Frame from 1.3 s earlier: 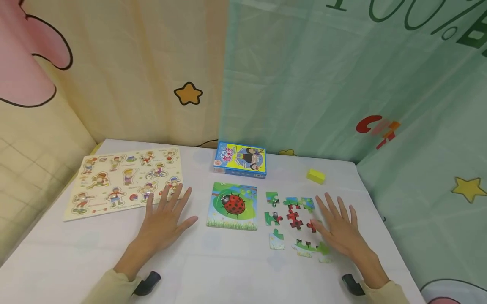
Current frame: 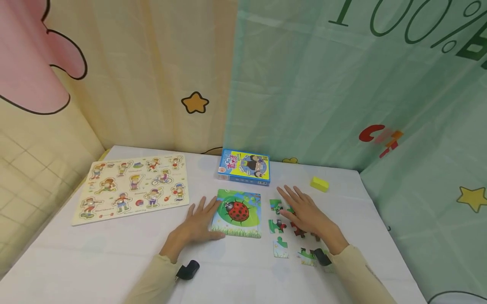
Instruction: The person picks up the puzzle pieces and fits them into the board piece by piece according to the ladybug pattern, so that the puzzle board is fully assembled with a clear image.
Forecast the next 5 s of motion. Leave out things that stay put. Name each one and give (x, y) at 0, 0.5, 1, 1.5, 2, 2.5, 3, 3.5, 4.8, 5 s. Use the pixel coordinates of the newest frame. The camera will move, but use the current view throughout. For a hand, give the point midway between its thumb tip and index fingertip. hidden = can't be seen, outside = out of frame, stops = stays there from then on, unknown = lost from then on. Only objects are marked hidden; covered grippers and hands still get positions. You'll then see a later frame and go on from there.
green corner puzzle piece with ladybug antenna: (276, 205) (276, 205) (276, 206) (277, 206) (275, 205) (254, 201) (238, 201) (230, 201) (227, 200) (226, 198)
right hand: (278, 201) (271, 203) (273, 210) (273, 209) (271, 208) (252, 205) (235, 204) (224, 205) stops

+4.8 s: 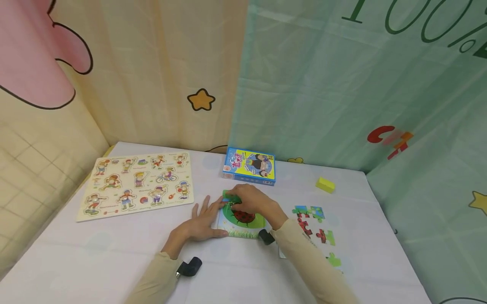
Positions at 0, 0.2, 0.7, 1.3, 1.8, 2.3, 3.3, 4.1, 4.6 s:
blue and green edge puzzle piece: (301, 210) (301, 210) (301, 210) (301, 210) (303, 209) (303, 209) (296, 210) (250, 196) (245, 197)
right hand: (226, 204) (228, 201) (254, 202) (291, 208) (297, 211) (298, 211) (294, 206) (245, 199) (240, 197)

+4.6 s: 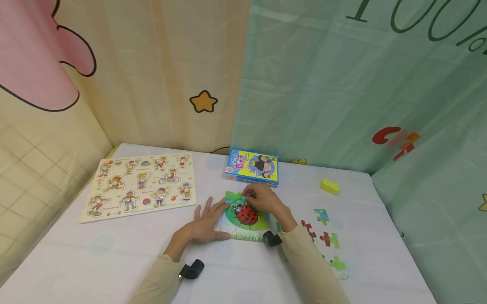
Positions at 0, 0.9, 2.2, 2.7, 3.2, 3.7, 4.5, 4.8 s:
blue and green corner puzzle piece: (322, 215) (322, 215) (322, 215) (324, 217) (323, 217) (322, 216) (296, 207) (283, 203)
right hand: (242, 199) (240, 206) (302, 210) (317, 219) (321, 220) (319, 218) (291, 209) (279, 208)

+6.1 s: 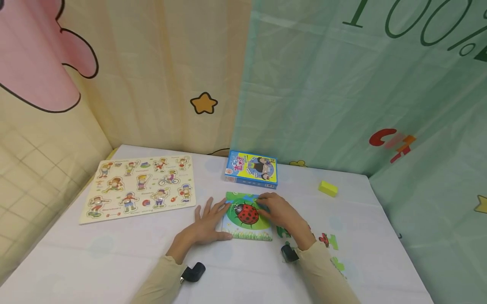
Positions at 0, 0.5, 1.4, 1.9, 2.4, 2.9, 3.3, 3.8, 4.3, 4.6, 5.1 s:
green edge puzzle piece with ladybug face: (282, 231) (282, 231) (282, 231) (282, 231) (282, 231) (285, 230) (283, 226) (252, 214) (236, 213) stops
right hand: (255, 209) (255, 210) (256, 207) (265, 209) (283, 230) (284, 233) (281, 230) (250, 221) (234, 217) stops

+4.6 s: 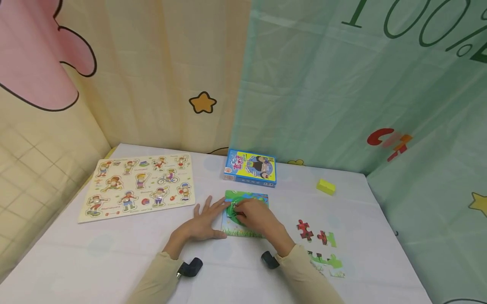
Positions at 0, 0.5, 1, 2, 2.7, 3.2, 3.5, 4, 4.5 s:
red black-spotted puzzle piece: (304, 230) (304, 230) (304, 230) (304, 230) (305, 230) (307, 229) (307, 225) (289, 223) (255, 216)
right hand: (231, 215) (231, 216) (231, 217) (294, 229) (301, 233) (300, 233) (301, 229) (282, 226) (249, 220)

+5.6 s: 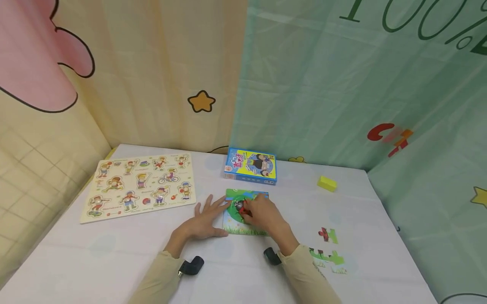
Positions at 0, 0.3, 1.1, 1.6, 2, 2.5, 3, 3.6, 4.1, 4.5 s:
red and green edge puzzle piece: (328, 235) (328, 235) (328, 235) (328, 235) (328, 235) (326, 234) (303, 221) (262, 211) stops
right hand: (241, 214) (242, 211) (297, 225) (323, 239) (324, 239) (319, 237) (295, 224) (258, 216) (255, 217) (253, 217)

